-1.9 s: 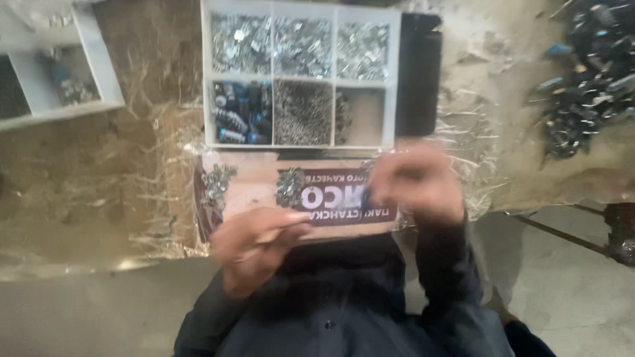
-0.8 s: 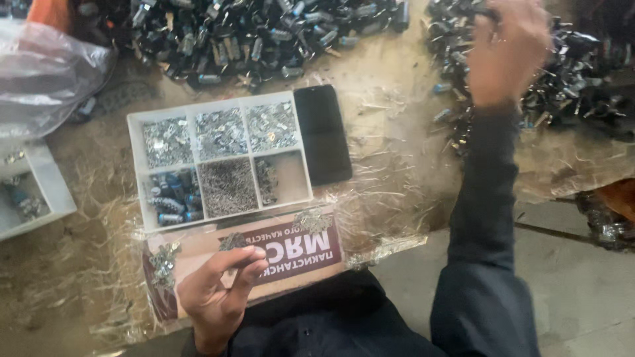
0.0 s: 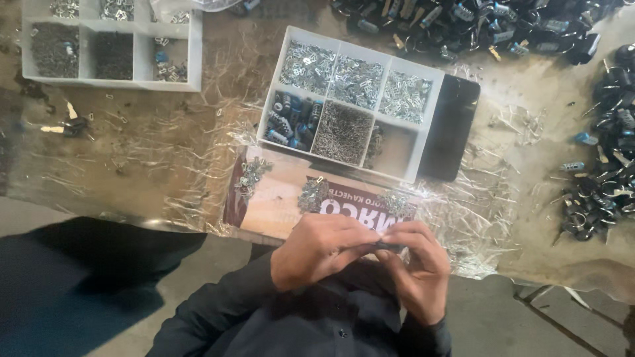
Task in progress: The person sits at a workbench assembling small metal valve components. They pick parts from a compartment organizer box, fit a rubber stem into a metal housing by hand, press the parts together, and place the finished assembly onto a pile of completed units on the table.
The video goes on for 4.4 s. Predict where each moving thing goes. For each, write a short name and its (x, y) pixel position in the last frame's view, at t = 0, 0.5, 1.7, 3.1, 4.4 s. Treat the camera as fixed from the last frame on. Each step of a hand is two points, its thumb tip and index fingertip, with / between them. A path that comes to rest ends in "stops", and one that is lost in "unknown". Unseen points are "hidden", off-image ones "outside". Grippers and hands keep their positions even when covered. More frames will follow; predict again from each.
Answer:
black-headed key set: (388, 246) (497, 224) (474, 194) stops
blue-capped lock cylinder: hidden (288, 112) (381, 236) (334, 139) (340, 147)
left hand: (367, 252)/(377, 238) (273, 123)/(287, 119) (366, 259)/(383, 225) (334, 152)/(330, 121) (333, 162)/(333, 130)
right hand: (391, 252)/(396, 240) (512, 215)/(518, 212) (378, 244)/(387, 227) (347, 147)/(347, 145) (348, 149)/(356, 140)

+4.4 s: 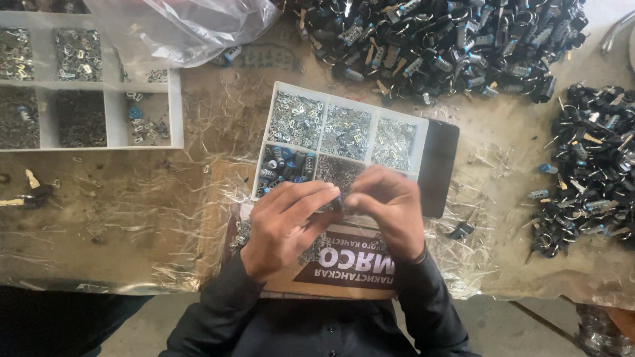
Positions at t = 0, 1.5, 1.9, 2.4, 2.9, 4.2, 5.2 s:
right hand: (342, 197)/(349, 188) (346, 201)/(345, 197) (344, 200)/(343, 204) (345, 202)/(343, 203) (350, 202)/(346, 200) (343, 197)/(345, 191) (344, 181)/(344, 175)

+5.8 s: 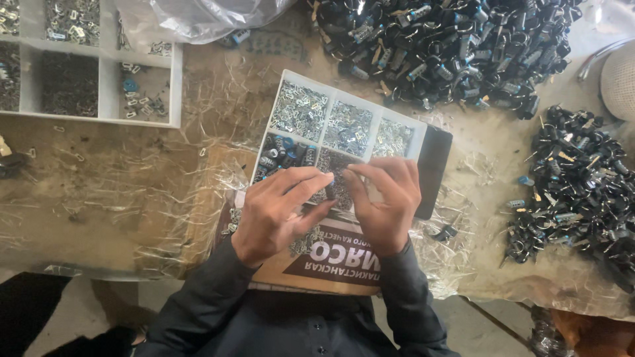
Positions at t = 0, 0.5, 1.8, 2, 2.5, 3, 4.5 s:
blue-capped lock cylinder: (330, 190) (331, 193) (316, 198) (312, 197) (290, 311) (230, 291) (314, 307)
left hand: (330, 205)/(327, 176) (330, 206)/(327, 177) (322, 208)/(312, 183) (321, 209)/(307, 183) (289, 321)/(275, 302) (239, 301)/(214, 280) (310, 321)/(308, 293)
right hand: (347, 175)/(351, 170) (342, 189)/(343, 188) outside outside (293, 299)/(287, 278) (239, 258)/(266, 211) (333, 297)/(337, 292)

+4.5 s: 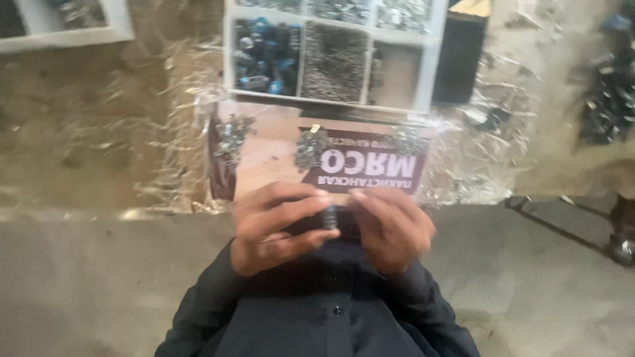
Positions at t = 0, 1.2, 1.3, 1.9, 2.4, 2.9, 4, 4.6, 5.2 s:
blue-capped lock cylinder: (330, 217) (347, 215) (343, 216) (337, 212) (344, 211) (348, 218) (300, 210) (339, 214) (347, 217)
left hand: (328, 233)/(319, 201) (342, 232)/(345, 199) (340, 232)/(339, 199) (336, 228)/(332, 195) (343, 228)/(339, 195) (344, 232)/(342, 202) (305, 226)/(291, 191) (339, 229)/(334, 196) (344, 234)/(344, 201)
right hand: (355, 208)/(358, 201) (355, 209)/(354, 198) (350, 203)/(348, 193) (357, 226)/(358, 220) (369, 208)/(378, 204) (360, 219)/(360, 204) (328, 220)/(327, 213) (349, 214)/(358, 209) (375, 191)/(381, 183)

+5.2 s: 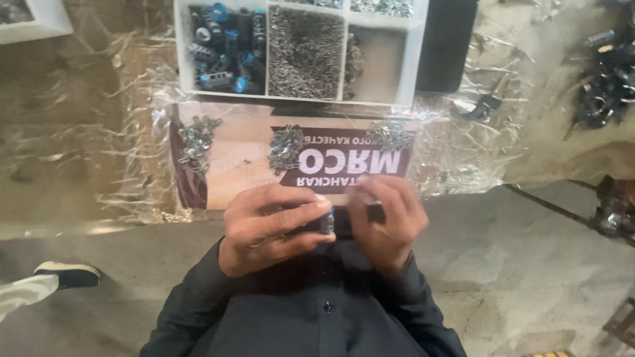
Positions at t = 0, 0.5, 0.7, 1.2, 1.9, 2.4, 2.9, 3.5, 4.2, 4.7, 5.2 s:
blue-capped lock cylinder: (327, 221) (334, 218) (334, 217) (337, 218) (350, 223) (353, 219) (182, 213) (258, 211) (312, 214) (316, 217) (175, 211)
left hand: (325, 238)/(323, 206) (333, 236)/(331, 200) (332, 237)/(331, 200) (337, 236)/(335, 202) (342, 238)/(349, 204) (345, 237)/(351, 206) (206, 230)/(164, 197) (264, 226)/(243, 194) (307, 232)/(304, 199) (308, 234)/(308, 203) (199, 225)/(153, 196)
right hand: (358, 189)/(364, 181) (353, 196)/(374, 173) (348, 199)/(377, 167) (350, 221)/(352, 214) (359, 218)/(373, 223) (364, 220)/(369, 203) (227, 178)/(234, 125) (293, 226)/(284, 217) (320, 221)/(329, 215) (328, 224)/(336, 203) (209, 189)/(218, 129)

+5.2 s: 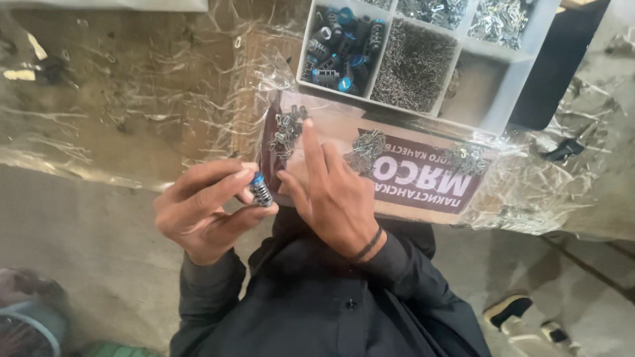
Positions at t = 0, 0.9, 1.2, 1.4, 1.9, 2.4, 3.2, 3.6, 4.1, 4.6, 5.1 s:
black-headed key set: (566, 150) (566, 150) (566, 150) (566, 150) (566, 150) (552, 196) (443, 216) (429, 205) hidden hidden hidden
blue-capped lock cylinder: (261, 190) (355, 228) (367, 232) (370, 229) (418, 230) (436, 205) (424, 216) (406, 206) hidden hidden hidden
left hand: (276, 208)/(249, 172) (352, 245)/(351, 208) (362, 251)/(368, 213) (368, 246)/(372, 210) (397, 237)/(420, 223) (416, 209)/(439, 198) (410, 218)/(429, 202) (388, 214)/(404, 195) (359, 178)/(350, 163) (372, 172)/(362, 155) (388, 165)/(383, 148)
right hand: (283, 176)/(309, 123) (368, 235)/(371, 229) (375, 237)/(384, 233) (376, 236)/(387, 228) (424, 241)/(434, 223) (545, 200)/(562, 191) (439, 221)/(442, 203) (419, 213)/(425, 197) (527, 138)/(566, 80) outside outside

